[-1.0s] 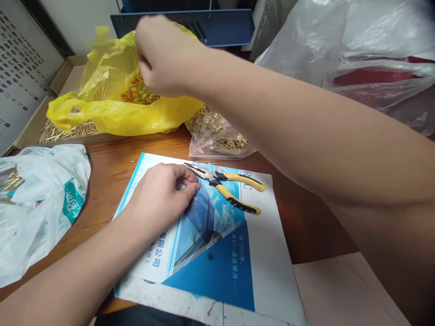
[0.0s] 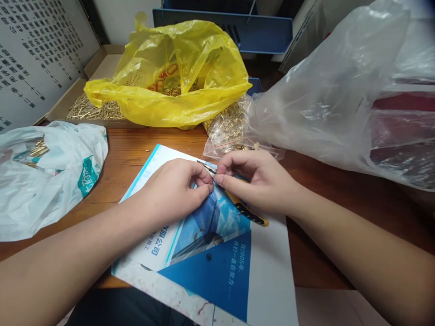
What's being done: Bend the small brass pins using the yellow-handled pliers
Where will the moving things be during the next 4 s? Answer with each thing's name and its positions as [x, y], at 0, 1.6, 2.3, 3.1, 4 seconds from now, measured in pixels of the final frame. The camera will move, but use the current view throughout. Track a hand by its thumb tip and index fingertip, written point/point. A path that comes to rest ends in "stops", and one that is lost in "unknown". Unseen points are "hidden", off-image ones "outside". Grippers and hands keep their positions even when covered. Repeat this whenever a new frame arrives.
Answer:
left hand: [210, 187]/[211, 193] [212, 187]/[213, 196] [214, 187]/[213, 198] [212, 192]/[206, 203] [216, 188]/[212, 197]
right hand: [216, 180]/[220, 184] [235, 173]/[236, 180] [225, 171]/[220, 172] [218, 173]/[216, 181] [213, 180]/[214, 186]

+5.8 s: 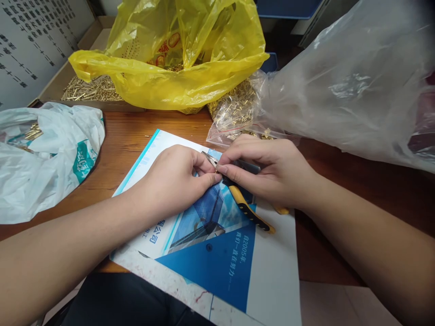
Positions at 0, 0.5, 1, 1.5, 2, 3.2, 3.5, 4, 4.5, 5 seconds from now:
right hand: [220, 168]/[220, 174] [221, 169]/[221, 175] [221, 169]/[220, 176] [225, 172]/[225, 179] [226, 166]/[228, 173] [224, 164]/[213, 159] [220, 164]/[224, 168] [215, 163]/[216, 172] [217, 164]/[218, 171] [222, 172]/[222, 179]

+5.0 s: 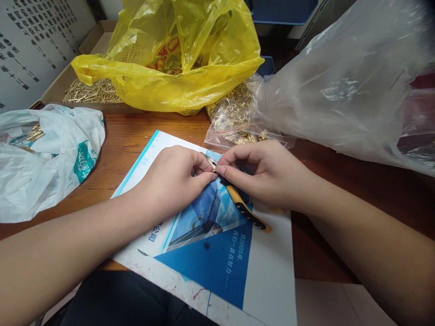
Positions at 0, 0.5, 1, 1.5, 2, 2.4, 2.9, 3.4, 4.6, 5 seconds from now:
yellow-handled needle-nose pliers: [232, 188] [232, 188] [232, 188] [253, 174] [239, 176] [245, 172] [245, 174] [243, 177] stops
small brass pin: [215, 170] [218, 173] [220, 170] [212, 173] [204, 167] [203, 160] stops
left hand: [213, 174]/[212, 180] [211, 173]/[205, 184] [213, 173]/[211, 182] [210, 175]/[213, 175] [203, 170]/[204, 175] [205, 167]/[206, 172] stops
right hand: [219, 172]/[219, 180] [225, 176]/[233, 185] [227, 169]/[230, 175] [242, 179]/[266, 186] [235, 183]/[252, 190] [233, 185]/[255, 192] [232, 185]/[257, 191] [231, 189]/[256, 195] stops

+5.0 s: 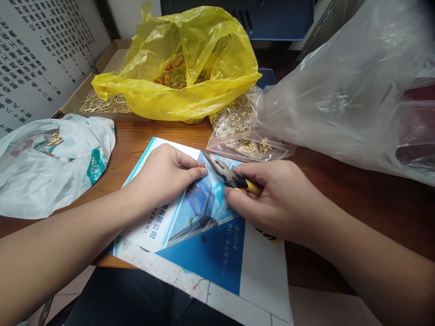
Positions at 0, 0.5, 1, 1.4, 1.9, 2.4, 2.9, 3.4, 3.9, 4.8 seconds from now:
yellow-handled needle-nose pliers: [242, 183] [247, 183] [253, 180] [247, 187] [254, 172] [254, 170] [254, 168] [251, 171] [238, 186] [244, 171]
small brass pin: [206, 167] [205, 166] [206, 165] [204, 160] [203, 157] [204, 159] [205, 158] [205, 157] [205, 158] [210, 160]
left hand: [208, 172]/[208, 177] [208, 171]/[207, 176] [208, 169]/[202, 183] [207, 165]/[204, 175] [201, 162]/[192, 178] [202, 164]/[193, 178] [205, 161]/[201, 177] [203, 161]/[200, 177] [204, 160]/[200, 177] [211, 164]/[211, 173]
right hand: [231, 194]/[255, 201] [234, 193]/[255, 202] [237, 187]/[255, 200] [229, 183]/[249, 190] [231, 190]/[238, 194] unknown

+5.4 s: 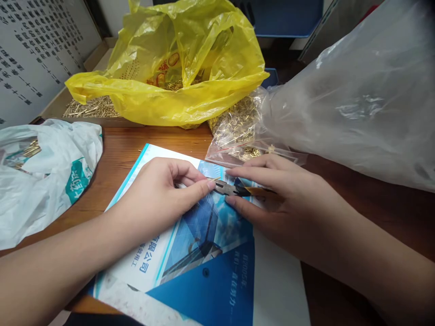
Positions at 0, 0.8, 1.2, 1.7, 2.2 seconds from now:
yellow-handled needle-nose pliers: [242, 190] [229, 191] stops
small brass pin: [215, 180] [225, 197] [223, 203] [222, 207] [224, 200]
left hand: [217, 186]/[211, 196] [221, 194]/[209, 215] [217, 203]/[206, 217] [216, 202]/[205, 220] [223, 205]/[213, 218]
right hand: [234, 194]/[224, 184] [234, 201]/[244, 216] [231, 210]/[243, 222] [233, 214]/[243, 225] [233, 209]/[244, 221]

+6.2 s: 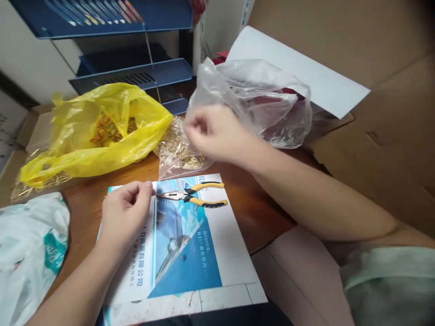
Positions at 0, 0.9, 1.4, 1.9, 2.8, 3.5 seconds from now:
left hand: [154, 183]/[155, 199] [153, 187]/[153, 205] [150, 189]/[152, 204] [170, 201]/[167, 183] [173, 205]/[171, 202] [173, 200]/[166, 196]

